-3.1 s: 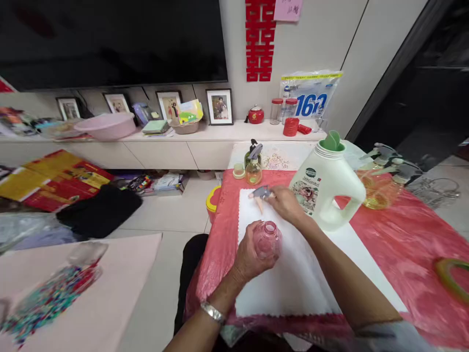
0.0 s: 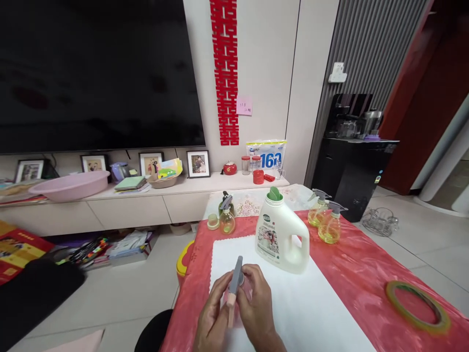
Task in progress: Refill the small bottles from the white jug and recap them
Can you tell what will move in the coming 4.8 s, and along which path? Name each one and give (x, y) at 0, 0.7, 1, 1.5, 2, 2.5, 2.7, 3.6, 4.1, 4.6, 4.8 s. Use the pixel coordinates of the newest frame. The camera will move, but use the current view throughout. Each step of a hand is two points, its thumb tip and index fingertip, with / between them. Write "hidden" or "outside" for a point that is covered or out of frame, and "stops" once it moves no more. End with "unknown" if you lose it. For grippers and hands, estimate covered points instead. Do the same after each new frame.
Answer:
pink translucent round bottle: (236, 311) (234, 309) (233, 314) (236, 311) (236, 310) (235, 306) (236, 309) (240, 300) (235, 308) stops
grey spray head with pink trigger: (235, 281) (237, 279) (237, 280) (233, 281) (230, 282) (229, 278) (229, 278) (232, 274) (233, 272) stops
left hand: (230, 295)/(231, 274) (237, 291)/(237, 276) (239, 283)/(238, 276) (237, 290)/(237, 279) (231, 284)/(234, 274) (233, 284)/(233, 280) (229, 283)/(231, 281) (242, 286)/(234, 276) (239, 285)/(238, 275) (239, 283)/(234, 278) (235, 281)/(235, 278)
right hand: (243, 282)/(239, 275) (237, 280)/(239, 275) (237, 285)/(237, 275) (244, 281)/(235, 269) (241, 283)/(233, 276) (239, 284)/(235, 282) (235, 286)/(235, 285) (247, 284)/(239, 278) (241, 292)/(240, 280) (242, 282)/(233, 274) (240, 284)/(238, 276)

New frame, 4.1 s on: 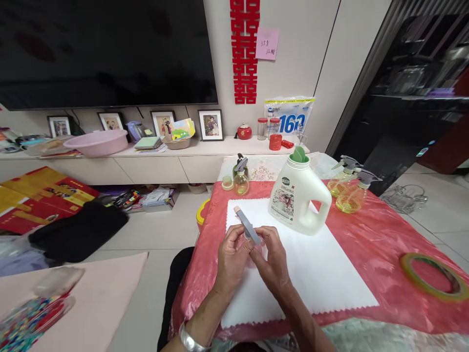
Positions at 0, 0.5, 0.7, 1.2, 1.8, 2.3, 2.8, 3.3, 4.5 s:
grey spray head with pink trigger: (248, 226) (250, 225) (251, 224) (250, 223) (249, 223) (252, 225) (250, 225) (250, 228) (265, 224)
left hand: (254, 237)/(252, 229) (254, 236)/(248, 231) (250, 234)/(249, 231) (249, 236)/(248, 230) (254, 237)/(250, 231) (252, 236)/(253, 228) (247, 234)/(248, 231) (240, 231)/(237, 226) unknown
right hand: (255, 243)/(254, 233) (256, 235)/(248, 227) (255, 237)/(252, 230) (253, 238)/(250, 228) (252, 242)/(252, 227) (254, 237)/(245, 235) (249, 240)/(250, 231) (247, 240)/(249, 231) (260, 236)/(259, 229)

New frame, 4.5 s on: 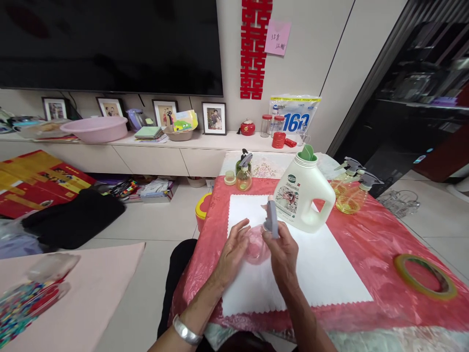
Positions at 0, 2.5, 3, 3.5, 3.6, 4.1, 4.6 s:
pink translucent round bottle: (256, 245) (366, 221) stops
grey spray head with pink trigger: (272, 218) (389, 201) stops
yellow translucent round bottle: (244, 180) (244, 180) (244, 180) (244, 181) (243, 180) (252, 242) (254, 242)
grey spray head with green trigger: (246, 159) (246, 159) (246, 159) (249, 157) (249, 155) (258, 224) (264, 222)
right hand: (265, 230)/(264, 224) (346, 230)/(344, 226) (345, 231)/(347, 229) unknown

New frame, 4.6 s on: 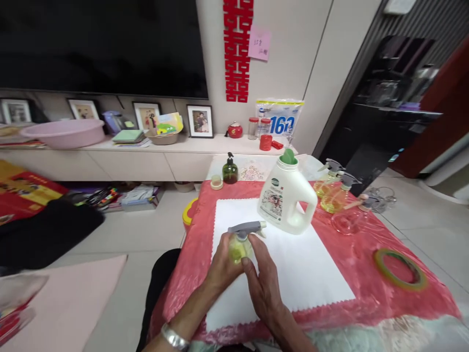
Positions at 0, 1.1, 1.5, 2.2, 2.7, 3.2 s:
grey spray head with green trigger: (246, 229) (241, 229) (238, 232) (239, 238) (306, 194) (254, 231)
left hand: (248, 257)/(237, 237) (253, 254)/(242, 236) (252, 252)/(246, 244) (253, 253)/(242, 235) (253, 262)/(234, 234) (248, 255)/(227, 232)
right hand: (249, 257)/(249, 237) (234, 242)/(240, 229) (233, 247)/(237, 231) (234, 245)/(239, 230) (286, 205)/(290, 194) (258, 233)/(259, 231)

